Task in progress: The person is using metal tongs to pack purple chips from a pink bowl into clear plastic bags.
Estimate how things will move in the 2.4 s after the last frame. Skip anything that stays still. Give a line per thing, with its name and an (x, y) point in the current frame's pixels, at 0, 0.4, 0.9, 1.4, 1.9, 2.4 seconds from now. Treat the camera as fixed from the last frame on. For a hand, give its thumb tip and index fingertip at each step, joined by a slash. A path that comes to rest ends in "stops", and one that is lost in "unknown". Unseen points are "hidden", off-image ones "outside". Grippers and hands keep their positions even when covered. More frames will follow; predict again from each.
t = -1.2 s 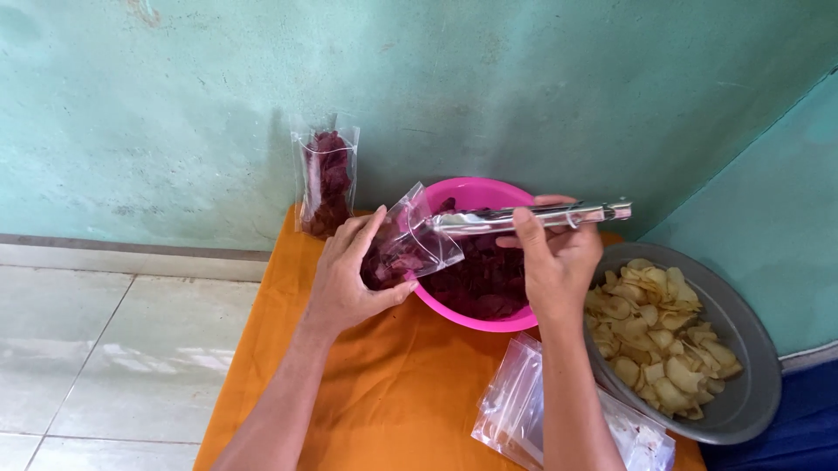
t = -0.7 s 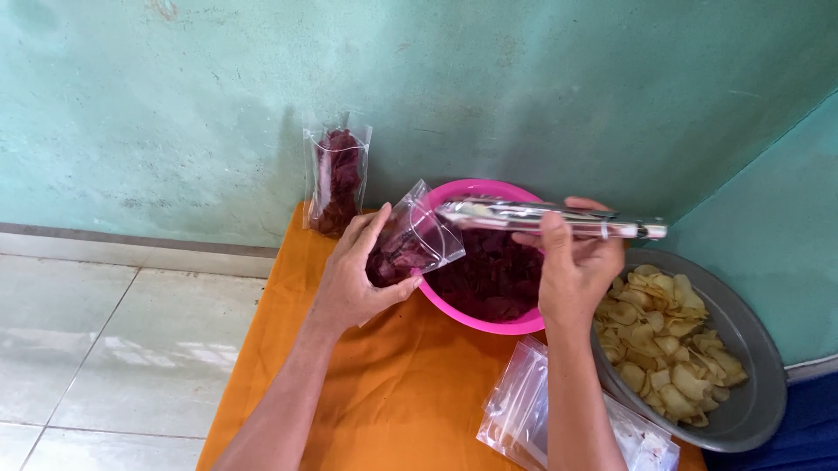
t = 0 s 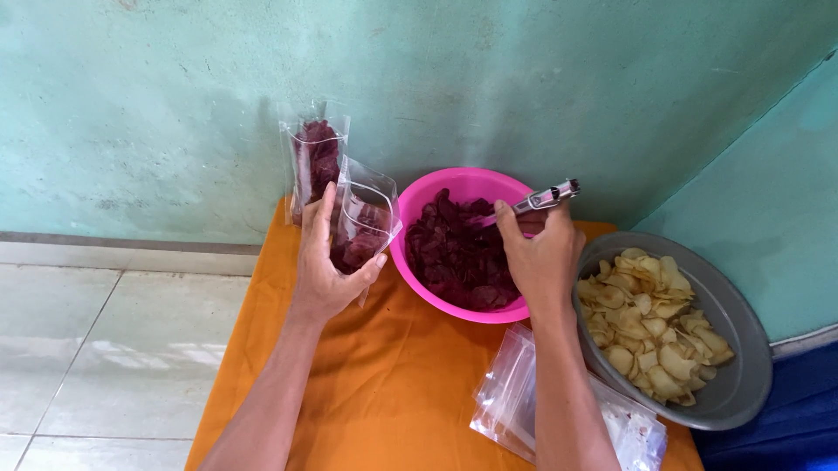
metal tongs: (526, 205) (541, 202) (534, 203) (528, 209) (526, 213) (505, 183)
clear plastic bag partly filled with purple chips: (363, 225) (389, 230) (379, 222) (357, 219) (370, 225) (393, 234)
left hand: (384, 260)/(336, 184) (403, 274)/(361, 192) (397, 258)/(350, 184) (378, 255)/(325, 185) (389, 261)/(336, 186) (400, 274)/(365, 194)
right hand: (497, 208)/(529, 213) (568, 186)/(567, 197) (557, 196)/(565, 189) (513, 202)/(538, 198) (522, 204)/(538, 202) (485, 186)/(504, 162)

